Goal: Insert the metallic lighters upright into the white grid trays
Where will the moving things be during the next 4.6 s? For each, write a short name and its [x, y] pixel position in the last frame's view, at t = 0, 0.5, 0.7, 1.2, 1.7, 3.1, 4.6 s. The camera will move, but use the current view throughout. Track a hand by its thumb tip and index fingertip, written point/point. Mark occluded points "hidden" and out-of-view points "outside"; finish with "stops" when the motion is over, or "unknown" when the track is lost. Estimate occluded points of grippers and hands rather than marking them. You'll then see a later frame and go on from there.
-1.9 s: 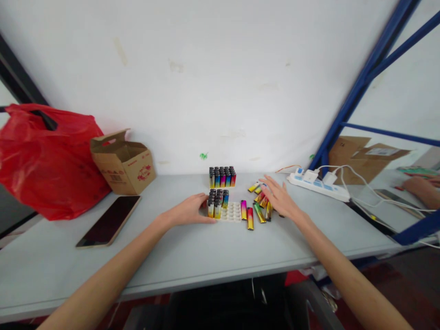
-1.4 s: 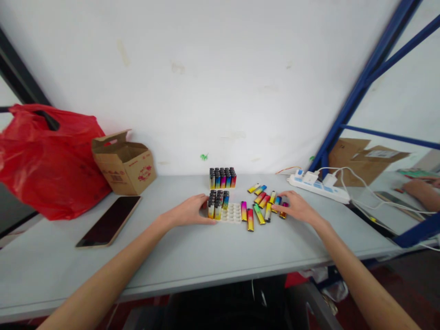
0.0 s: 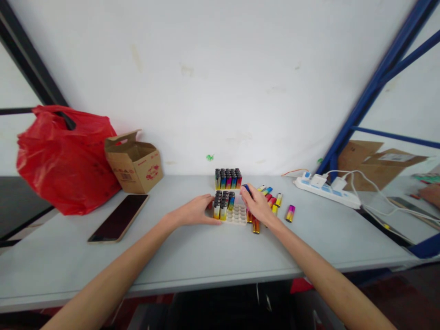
blue and gold lighter: [248, 191] [234, 202] [233, 205] [232, 206] [232, 206] [232, 206] hidden
red and gold lighter: [272, 202] [272, 202] [272, 202] [271, 201] [271, 200] [248, 189] [233, 208]
right hand: [242, 189]/[245, 198] [232, 203]/[239, 208] [228, 208]/[234, 211] [256, 186]/[255, 188] [263, 200]/[269, 190] [242, 185]/[243, 195] [229, 208]/[236, 209]

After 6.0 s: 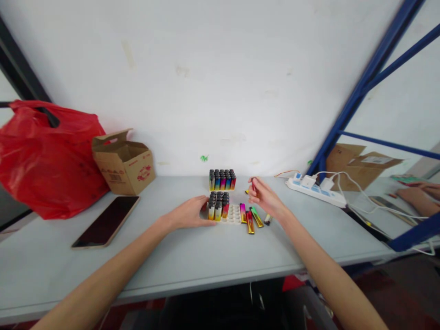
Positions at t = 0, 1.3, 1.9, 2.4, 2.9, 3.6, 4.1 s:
white grid tray with lighters: [224, 212] [223, 211] [222, 210] [215, 212] stops
red and gold lighter: [254, 187] [229, 210] [220, 209] stops
blue and gold lighter: [258, 191] [258, 191] [258, 191] [262, 188] [269, 178] [256, 177] [254, 190]
left hand: [218, 224]/[211, 210] [218, 223]/[213, 209] [216, 223]/[207, 211] [207, 221]/[206, 206] stops
right hand: [253, 180]/[248, 185] [226, 212]/[232, 215] [258, 188]/[254, 183] [256, 192]/[252, 190] [258, 185]/[259, 181] [250, 179]/[247, 183] [243, 188]/[251, 199]

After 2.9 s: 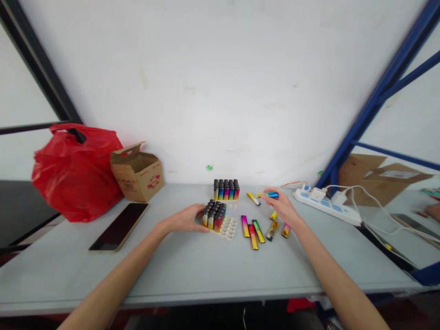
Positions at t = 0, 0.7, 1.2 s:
blue and gold lighter: [271, 194] [257, 193] [254, 205]
right hand: [262, 198]/[263, 193] [253, 192]/[251, 195] [246, 201]/[254, 212]

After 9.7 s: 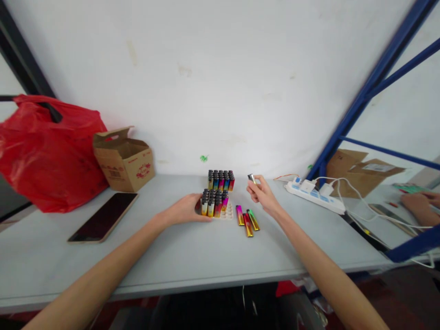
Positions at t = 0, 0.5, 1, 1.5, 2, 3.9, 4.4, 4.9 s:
silver and gold lighter: [254, 180] [240, 190] [243, 193] [241, 196] [233, 196] [224, 203] [224, 203] hidden
silver and gold lighter: hidden [269, 203] [269, 203] [269, 203] [269, 203] [245, 187] [244, 192] [236, 203]
right hand: [247, 182]/[250, 182] [237, 186]/[237, 195] [236, 189]/[241, 200] [233, 192]/[243, 204] [232, 196]/[233, 203] [238, 184]/[242, 195] [236, 189]/[241, 200] [228, 202]/[233, 210]

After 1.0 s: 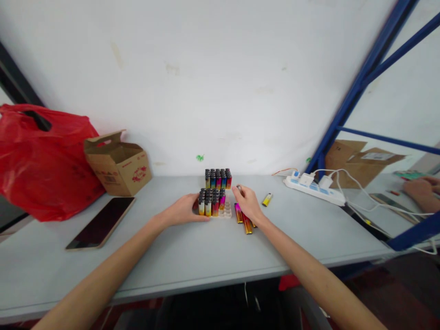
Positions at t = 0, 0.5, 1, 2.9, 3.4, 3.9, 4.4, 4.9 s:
silver and gold lighter: [241, 191] [239, 193] [231, 194] [222, 202] [222, 202] hidden hidden hidden
silver and gold lighter: [267, 199] [267, 199] [267, 199] [242, 184] [241, 190] [232, 201] [224, 208] [221, 211]
right hand: [233, 186]/[239, 198] [230, 190]/[241, 201] [229, 194]/[231, 201] [235, 182]/[241, 193] [234, 186]/[240, 197] [226, 200]/[231, 208] [219, 208]/[225, 210] [245, 194]/[246, 196]

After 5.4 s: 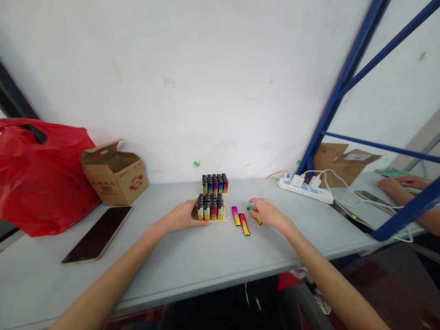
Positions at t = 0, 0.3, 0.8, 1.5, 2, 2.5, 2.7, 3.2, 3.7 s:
green and gold lighter: [254, 214] [242, 192] [240, 192] [228, 201] stops
magenta and gold lighter: [236, 215] [236, 215] [236, 215] [236, 215] [236, 215] [236, 215] [236, 215] [239, 191] [245, 190]
right hand: [250, 211]/[249, 209] [237, 190]/[238, 193] [230, 189]/[239, 199] [225, 196]/[229, 203] [222, 202]/[224, 203] [227, 200]/[227, 198] [231, 202]/[230, 197] [235, 195]/[235, 197] [235, 186]/[238, 196]

